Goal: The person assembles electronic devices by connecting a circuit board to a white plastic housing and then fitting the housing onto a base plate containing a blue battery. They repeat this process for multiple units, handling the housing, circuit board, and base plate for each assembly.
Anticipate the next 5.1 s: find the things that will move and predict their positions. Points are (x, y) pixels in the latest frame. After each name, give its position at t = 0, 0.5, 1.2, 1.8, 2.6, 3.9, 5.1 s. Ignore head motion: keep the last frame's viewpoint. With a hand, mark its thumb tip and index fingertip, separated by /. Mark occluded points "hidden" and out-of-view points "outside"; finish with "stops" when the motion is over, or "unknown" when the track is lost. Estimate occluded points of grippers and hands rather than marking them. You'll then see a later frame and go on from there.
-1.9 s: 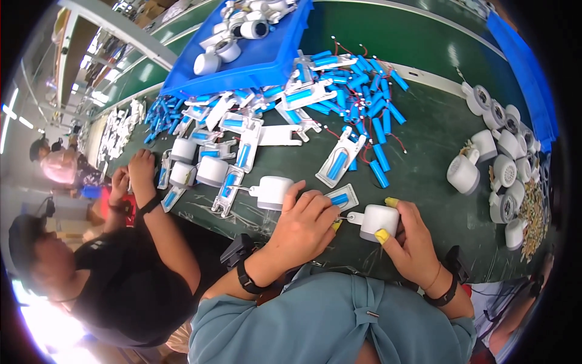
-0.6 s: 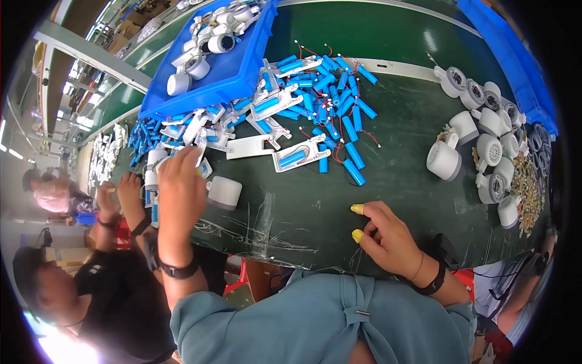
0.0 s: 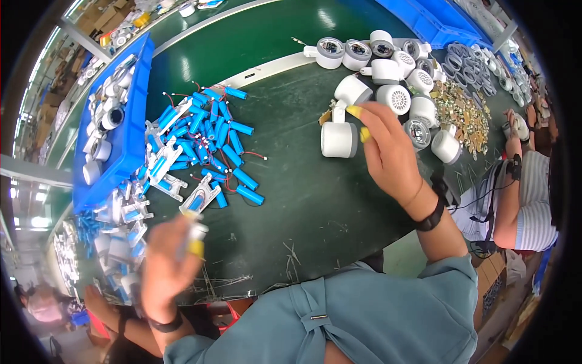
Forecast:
white base plate with blue battery: (192, 237) (253, 231) (246, 237) (241, 241) (220, 249) stops
white round housing with grey rim and circuit board: (339, 139) (347, 147) (333, 146) (355, 140) stops
white round housing with grey rim and circuit board: (353, 91) (353, 91) (291, 130) (296, 133) stops
left hand: (192, 249)/(183, 216) (255, 249)/(252, 223) (245, 241)/(242, 222) (239, 243)/(239, 227) (158, 311)/(166, 311) (280, 236)/(285, 221) (282, 235)/(287, 218)
right hand: (370, 138)/(359, 113) (336, 132)/(334, 123) (312, 194)/(298, 181) (331, 186)/(324, 172) (344, 169)/(337, 155) (347, 165)/(339, 153) (343, 170)/(339, 158)

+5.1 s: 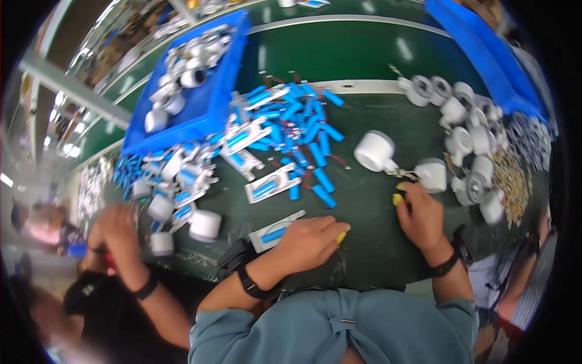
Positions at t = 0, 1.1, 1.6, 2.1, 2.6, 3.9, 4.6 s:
white base plate with blue battery: (276, 233) (292, 230) (292, 228) (294, 231) (288, 237) (312, 230) (312, 230)
white round housing with grey rim and circuit board: (431, 175) (441, 179) (400, 225) (419, 180) (382, 225) (381, 216) (382, 216)
white round housing with grey rim and circuit board: (375, 150) (375, 150) (395, 178) (394, 160) stops
left hand: (335, 241)/(346, 228) (284, 233)/(292, 217) (283, 234)/(290, 224) (283, 235)/(292, 220) (279, 237)/(290, 223) (321, 251)/(330, 242) (320, 251)/(332, 240)
right hand: (404, 201)/(405, 189) (451, 208)/(459, 188) (371, 262)/(364, 259) (397, 206)/(387, 202) (354, 263)/(347, 259) (349, 253)/(341, 252) (350, 252)/(342, 249)

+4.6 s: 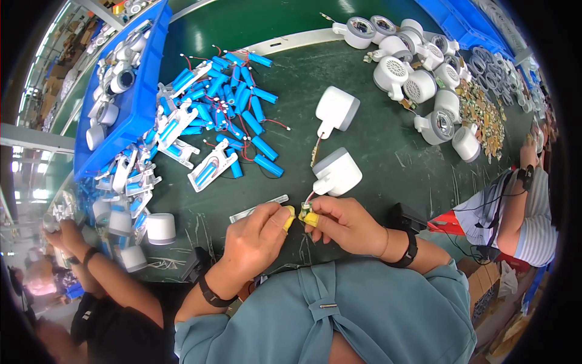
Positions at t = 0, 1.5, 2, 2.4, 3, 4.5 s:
white round housing with grey rim and circuit board: (337, 173) (334, 172) (335, 173) (336, 172) (331, 172) (332, 189)
left hand: (281, 226)/(288, 212) (287, 218)/(295, 210) (287, 219)/(292, 208) (290, 219)/(297, 209) (292, 222)/(295, 201) (293, 235)/(299, 220)
right hand: (314, 219)/(304, 218) (314, 218)/(313, 214) (312, 220)/(313, 216) (313, 216)/(309, 205) (315, 227)/(314, 216) (338, 220)/(340, 162)

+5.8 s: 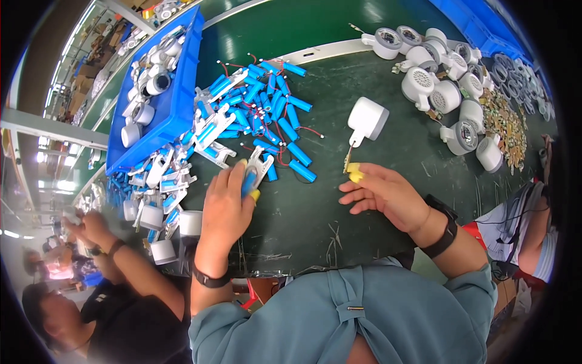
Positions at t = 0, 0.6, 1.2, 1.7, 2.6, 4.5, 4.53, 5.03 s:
white round housing with grey rim and circuit board: (367, 119) (360, 145) (361, 143) (361, 143) (361, 143) (353, 163) stops
white base plate with blue battery: (253, 175) (288, 214) (308, 219) (310, 220) (326, 223) (324, 236) stops
left hand: (251, 195)/(244, 166) (281, 227)/(281, 203) (298, 241)/(293, 206) (307, 243)/(298, 206) (314, 242)/(323, 215) (320, 218)/(321, 213) (321, 219)/(321, 213) (317, 227)/(320, 214)
right hand: (359, 180)/(348, 172) (347, 223)/(344, 228) (323, 233)/(319, 210) (330, 215)/(329, 208) (339, 230)/(342, 212) (338, 224)/(332, 221) stops

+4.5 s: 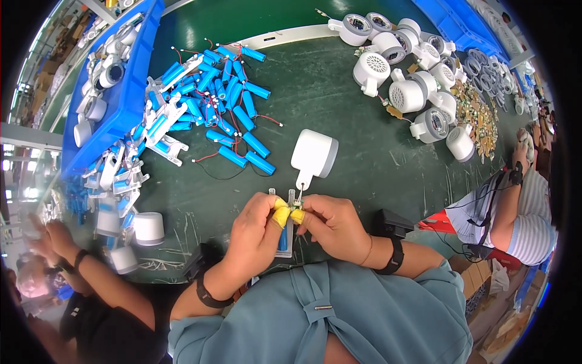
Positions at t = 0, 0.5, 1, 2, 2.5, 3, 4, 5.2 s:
white round housing with grey rim and circuit board: (315, 154) (313, 154) (311, 154) (306, 154) (302, 154) (306, 155) (85, 82) hidden
white base plate with blue battery: (284, 234) (284, 234) (284, 234) (284, 234) (284, 234) (284, 234) (79, 129) hidden
white base plate with blue battery: (166, 147) (166, 147) (166, 147) (166, 147) (166, 147) (166, 147) (166, 147) (174, 172)
left hand: (282, 214)/(282, 208) (279, 223)/(281, 209) (277, 225)/(282, 212) (267, 214)/(269, 202) (259, 213)/(259, 198) (256, 213)/(263, 197) (56, 106)/(63, 103) (185, 196)/(183, 174)
right hand: (301, 218)/(295, 215) (300, 215)/(295, 212) (296, 219)/(300, 216) (285, 224)/(290, 219) (326, 191)/(333, 186) (304, 184)/(323, 135) (305, 194)/(302, 164) (348, 151)/(349, 135)

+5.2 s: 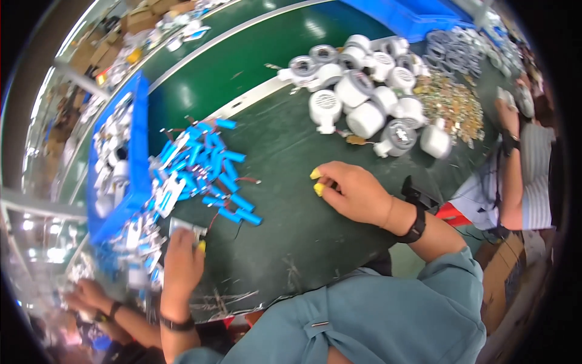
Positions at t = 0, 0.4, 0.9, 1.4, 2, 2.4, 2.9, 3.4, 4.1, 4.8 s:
white round housing with grey rim and circuit board: hidden hidden hidden (125, 169) (60, 162) (84, 103) (152, 25) (197, 13) hidden hidden
white base plate with blue battery: hidden hidden hidden hidden (103, 160) (144, 142) (165, 43) (179, 27) hidden hidden
white base plate with blue battery: (185, 232) (232, 258) (228, 260) (228, 260) (228, 260) (228, 260) (228, 260) (228, 260) (234, 256) (227, 256)
white round housing with grille and circuit board: (325, 107) (328, 108) (304, 167) (308, 170) (306, 170) (290, 166) (286, 173) (287, 170) (290, 176) (289, 178)
left hand: (198, 250)/(194, 232) (210, 266)/(208, 249) (212, 267)/(209, 249) (140, 174)/(123, 163) (55, 170)/(69, 156) (71, 114)/(97, 100) (147, 26)/(148, 30) (124, 125)/(134, 111) (228, 248)/(229, 236) (219, 262)/(215, 246)
right hand: (322, 188)/(319, 175) (342, 146)/(344, 133) (316, 199)/(313, 199) (319, 201)/(315, 198) (316, 205)/(313, 200) (285, 207)/(285, 199) (280, 215)/(277, 207) (286, 218)/(278, 206) (303, 225)/(298, 230) (302, 226)/(297, 231)

